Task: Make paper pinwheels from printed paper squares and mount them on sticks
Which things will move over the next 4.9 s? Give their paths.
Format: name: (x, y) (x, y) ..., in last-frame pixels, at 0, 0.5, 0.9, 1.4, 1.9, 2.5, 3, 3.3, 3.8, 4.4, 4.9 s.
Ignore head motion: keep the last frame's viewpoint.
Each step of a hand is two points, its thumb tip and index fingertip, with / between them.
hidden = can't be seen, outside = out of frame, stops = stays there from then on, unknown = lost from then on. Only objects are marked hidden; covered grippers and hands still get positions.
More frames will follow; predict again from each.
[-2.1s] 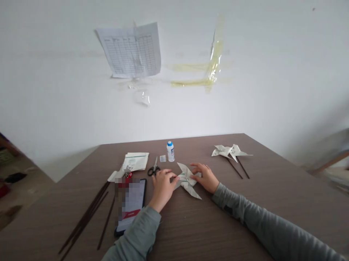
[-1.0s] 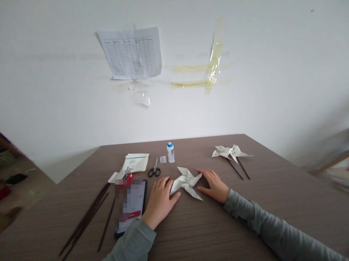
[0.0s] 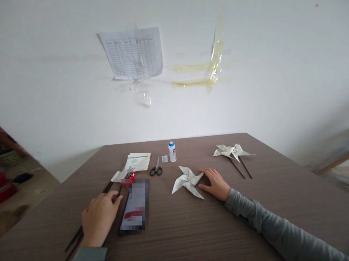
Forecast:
printed paper pinwheel: (188, 181) (188, 181) (188, 181) (188, 181) (188, 181) (187, 181) (188, 181) (190, 181) (195, 179) (201, 181) (199, 181)
thin dark brown stick: (119, 193) (119, 194) (115, 199) (122, 196) (168, 181) (169, 181) (169, 183) (169, 182) (171, 182) (177, 175) (184, 178)
left hand: (116, 197)/(119, 196) (114, 195)/(117, 201) (115, 198)/(117, 200) (123, 193)/(125, 197) (165, 181)/(167, 184) (167, 182)/(170, 182) (165, 187)/(167, 189) (164, 188)/(168, 189) (163, 185)/(167, 186) (169, 178)/(174, 177) (177, 180)/(181, 183)
right hand: (198, 186)/(195, 172) (198, 186)/(195, 173) (198, 186)/(195, 173) (196, 183)/(195, 172) (195, 177)/(194, 173) (189, 178)/(189, 175) (187, 182)/(188, 177) (190, 182)/(187, 178) (193, 177)/(194, 176) (200, 174)/(200, 178) (201, 173)/(198, 176)

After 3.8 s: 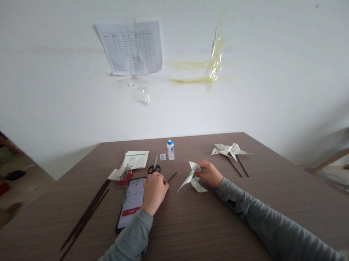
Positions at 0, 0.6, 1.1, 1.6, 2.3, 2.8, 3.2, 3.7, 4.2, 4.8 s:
thin dark brown stick: (169, 180) (175, 173) (183, 175) (185, 177) (185, 177) (185, 178) (181, 180) (178, 186) stops
left hand: (162, 182)/(166, 184) (167, 175)/(173, 175) (175, 178)/(180, 181) (177, 179)/(182, 181) (175, 178)/(181, 179) (174, 184)/(181, 182) (173, 185)/(178, 186) (171, 188)/(176, 190) (172, 188)/(176, 189) (172, 188)/(179, 185)
right hand: (191, 175)/(192, 174) (199, 171)/(199, 175) (200, 171)/(197, 174) (198, 169)/(197, 169) (196, 170)/(195, 169) (194, 171)/(194, 170) unknown

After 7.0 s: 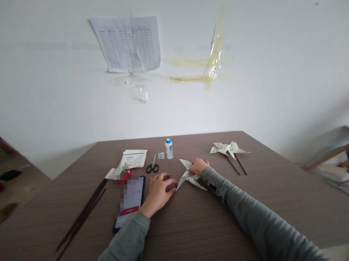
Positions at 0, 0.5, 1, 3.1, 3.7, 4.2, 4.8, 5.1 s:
printed paper pinwheel: (189, 175) (188, 175) (187, 174) (192, 168) (191, 166) (188, 155) (187, 146) (190, 145)
thin dark brown stick: (177, 186) (178, 186) (178, 185) (178, 180) (180, 179) (179, 169) (182, 165) (185, 165)
left hand: (172, 189)/(177, 185) (171, 189)/(174, 180) (171, 189)/(173, 178) (169, 186)/(170, 186) (168, 187)/(171, 189) (170, 180)/(171, 183) (178, 174)/(178, 177) (181, 176)/(181, 179)
right hand: (192, 175)/(189, 173) (187, 176)/(186, 171) (182, 173)/(186, 168) (189, 167)/(188, 161) (189, 163)/(191, 160) unknown

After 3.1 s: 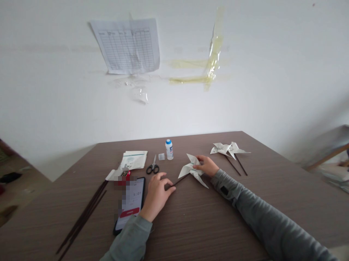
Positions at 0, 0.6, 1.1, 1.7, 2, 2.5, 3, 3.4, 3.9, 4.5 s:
printed paper pinwheel: (193, 169) (193, 166) (189, 156) (189, 146) (191, 146) (194, 148) (191, 154) (192, 155) (203, 151) (216, 150)
thin dark brown stick: (179, 181) (181, 180) (180, 170) (184, 166) (187, 166) (198, 171) (201, 167) (201, 167) (214, 163) (227, 161)
left hand: (171, 187)/(172, 187) (169, 188)/(173, 190) (171, 181)/(172, 184) (179, 176)/(179, 178) (182, 177)/(183, 180) (180, 185)/(184, 179) (183, 190)/(185, 180) (184, 191)/(185, 180) (183, 191)/(184, 180) (182, 191)/(182, 179)

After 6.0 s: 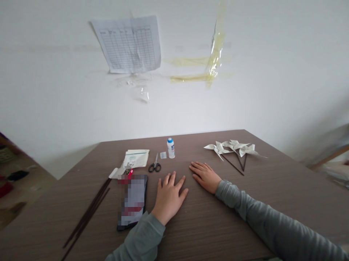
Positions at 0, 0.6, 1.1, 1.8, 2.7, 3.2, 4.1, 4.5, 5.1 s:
printed paper square with green stripe: (136, 158) (136, 158) (138, 156) (139, 156) (145, 154) (162, 162) (181, 178) stops
left hand: (184, 189)/(185, 177) (166, 178)/(169, 174) (145, 165)/(147, 162) (143, 162)/(143, 164) (140, 154)/(143, 156) (159, 169)/(161, 175) (179, 188)/(183, 185) (180, 190)/(183, 178) (178, 191)/(177, 177)
right hand: (193, 175)/(186, 168) (193, 175)/(187, 168) (193, 176)/(187, 168) (193, 175)/(186, 168) (193, 175)/(187, 168) (193, 176)/(187, 168) (191, 179)/(185, 180) (186, 184)/(177, 175) (188, 184)/(188, 168)

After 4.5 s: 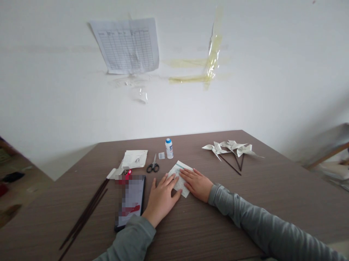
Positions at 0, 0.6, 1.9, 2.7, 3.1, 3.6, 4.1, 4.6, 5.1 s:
left hand: (177, 190)/(180, 179) (176, 191)/(175, 177) (175, 191)/(175, 176) (176, 190)/(176, 177) (174, 191)/(176, 180) (174, 190)/(176, 181) (167, 183)/(173, 184) (165, 181)/(171, 177) (167, 182)/(174, 180)
right hand: (183, 184)/(175, 176) (186, 184)/(186, 168) (188, 185)/(188, 167) (186, 195)/(180, 172) (188, 197)/(181, 177) (190, 191)/(182, 177) (187, 184)/(185, 180) (189, 175)/(190, 178) (188, 177)/(187, 177)

